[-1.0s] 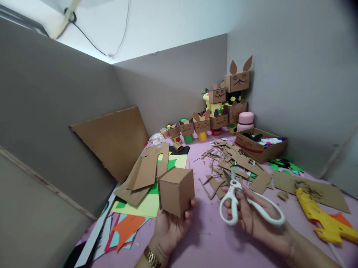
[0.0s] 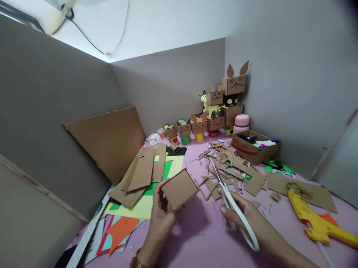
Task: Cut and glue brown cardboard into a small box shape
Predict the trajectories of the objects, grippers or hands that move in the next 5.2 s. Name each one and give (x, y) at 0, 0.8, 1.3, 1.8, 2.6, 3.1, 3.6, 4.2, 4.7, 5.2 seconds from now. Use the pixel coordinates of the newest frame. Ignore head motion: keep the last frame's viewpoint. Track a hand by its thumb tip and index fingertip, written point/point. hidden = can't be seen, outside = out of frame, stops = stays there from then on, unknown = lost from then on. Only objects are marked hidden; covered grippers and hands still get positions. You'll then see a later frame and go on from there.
small brown cardboard box: (179, 191) (181, 191) (190, 195) (207, 207) (195, 200) (196, 207) (205, 222) (205, 205) (198, 210) (199, 206)
white-handled scissors: (230, 201) (230, 200) (232, 197) (237, 203) (229, 215) (230, 197) (229, 204) (232, 200) (226, 202) (232, 203)
left hand: (183, 204)/(167, 182) (177, 205)/(167, 190) (182, 207)/(178, 190) (196, 223)/(193, 204) (179, 192)/(191, 191) (179, 193)/(196, 195) (184, 197)/(207, 204) (192, 208)/(201, 204) (193, 221)/(192, 189) (199, 223)/(179, 187)
right hand: (216, 209)/(216, 196) (223, 200)/(214, 197) (225, 195)/(217, 190) (229, 226)/(218, 185) (213, 225)/(218, 194) (221, 208)/(218, 194) (226, 225)/(213, 193) (223, 205)/(212, 190) (218, 206)/(212, 195) (223, 208)/(217, 193)

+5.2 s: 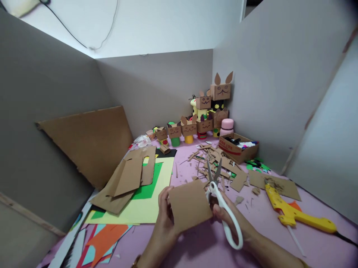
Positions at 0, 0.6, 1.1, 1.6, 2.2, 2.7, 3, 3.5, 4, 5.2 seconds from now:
small brown cardboard box: (190, 205) (195, 200) (181, 195) (180, 194) (178, 198) (184, 208) (190, 209) (192, 203) (171, 216) (167, 207)
white-handled scissors: (220, 199) (227, 194) (220, 205) (220, 206) (218, 207) (221, 213) (220, 214) (225, 206) (217, 213) (202, 215)
left hand: (190, 222)/(171, 188) (176, 204)/(170, 183) (185, 209)/(169, 185) (180, 212)/(165, 181) (177, 203)/(164, 182) (177, 222)/(172, 186) (184, 232)/(177, 190) (181, 209)/(176, 187) (178, 206)/(190, 198) (166, 200)/(180, 196)
right hand: (213, 205)/(207, 192) (214, 210)/(211, 185) (206, 213)/(209, 190) (206, 210)/(207, 192) (207, 215)/(206, 193) (209, 234)/(207, 193) (207, 240)/(208, 197) (206, 220)/(214, 190) (206, 232)/(208, 203) (208, 221)/(200, 209)

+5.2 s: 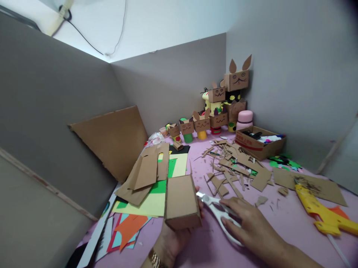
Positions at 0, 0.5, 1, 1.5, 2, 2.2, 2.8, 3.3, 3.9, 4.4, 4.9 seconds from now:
small brown cardboard box: (182, 202) (204, 213) (206, 208) (207, 209) (211, 215) (213, 220) (194, 199) (185, 195) (175, 192) stops
white-handled scissors: (220, 212) (239, 215) (239, 215) (239, 215) (239, 215) (239, 215) (225, 215) (223, 211) (225, 211) (222, 219) (223, 219)
left hand: (182, 194)/(195, 191) (186, 195)/(197, 188) (195, 206)/(189, 186) (199, 213)/(188, 185) (210, 239)/(187, 190) (217, 247)/(190, 192) (193, 209)/(184, 203) (190, 204)/(169, 185) (166, 187)/(167, 182) stops
right hand: (225, 218)/(217, 205) (226, 207)/(231, 220) (232, 222)/(231, 224) (233, 230)/(240, 246) (230, 250)/(227, 190) (226, 250)/(222, 193) (227, 220)/(218, 206) (228, 217)/(218, 198) (232, 239)/(215, 204) (226, 243)/(210, 210) (224, 241)/(211, 212)

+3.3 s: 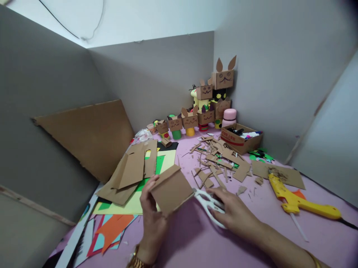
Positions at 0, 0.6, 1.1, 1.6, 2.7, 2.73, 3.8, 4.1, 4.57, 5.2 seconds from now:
small brown cardboard box: (172, 191) (162, 188) (159, 189) (160, 189) (163, 189) (163, 189) (164, 190) (163, 189) (158, 188) (163, 189)
white-handled scissors: (208, 203) (209, 202) (206, 210) stops
left hand: (177, 199)/(156, 182) (153, 184)/(154, 180) (151, 184)/(151, 180) (153, 185)/(152, 180) (155, 187)/(157, 182) (156, 187)/(158, 183) (155, 188)/(156, 185) (155, 188)/(155, 183) (148, 187)/(149, 180) (155, 190)/(157, 183)
right hand: (213, 209)/(204, 192) (215, 228)/(201, 197) (210, 233)/(196, 204) (209, 230)/(197, 206) (209, 227)/(197, 203) (209, 226)/(198, 202) (211, 222)/(198, 203) stops

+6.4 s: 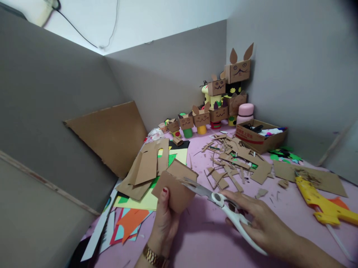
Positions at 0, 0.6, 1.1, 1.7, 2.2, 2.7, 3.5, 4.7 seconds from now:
small brown cardboard box: (175, 186) (186, 191) (188, 192) (187, 191) (174, 186) (190, 192) (196, 194) (198, 195)
left hand: (168, 187)/(168, 180) (179, 190)/(181, 181) (180, 192)/(181, 182) (178, 191)/(181, 183) (167, 188)/(169, 181) (182, 195)/(184, 184) (187, 197)/(192, 188) (192, 198)/(192, 181)
right hand: (231, 219)/(216, 199) (235, 220)/(217, 197) (236, 220)/(220, 199) (239, 220)/(219, 197) (242, 218)/(221, 194) (243, 222)/(220, 193) (246, 217)/(226, 194) (244, 221)/(219, 191)

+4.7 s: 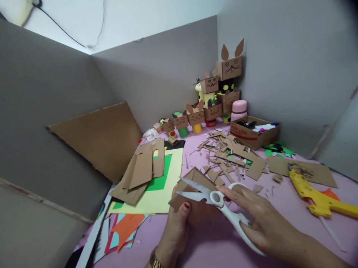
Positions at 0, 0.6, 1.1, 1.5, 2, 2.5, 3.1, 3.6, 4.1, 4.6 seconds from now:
small brown cardboard box: (194, 197) (196, 198) (196, 198) (190, 195) (181, 187) (192, 194) (206, 204) (204, 206) (204, 211) (209, 195)
white-handled scissors: (223, 204) (224, 205) (224, 206) (236, 200) (228, 199) (234, 196) (228, 208) (227, 196) (226, 196) (241, 181)
left hand: (187, 201)/(187, 182) (189, 204)/(194, 192) (188, 205)/(194, 191) (179, 200)/(183, 187) (175, 207)/(176, 190) (187, 219)/(181, 177) (213, 227)/(198, 180) (202, 208)/(196, 182) (200, 201)/(199, 188) (201, 202)/(187, 178)
right hand: (241, 220)/(214, 191) (243, 216)/(219, 192) (242, 216)/(221, 193) (225, 208)/(216, 187) (221, 211)/(215, 187) (224, 213)/(222, 178) (225, 231)/(223, 189) (221, 222)/(219, 179) (217, 216)/(217, 181) (226, 192)/(232, 172)

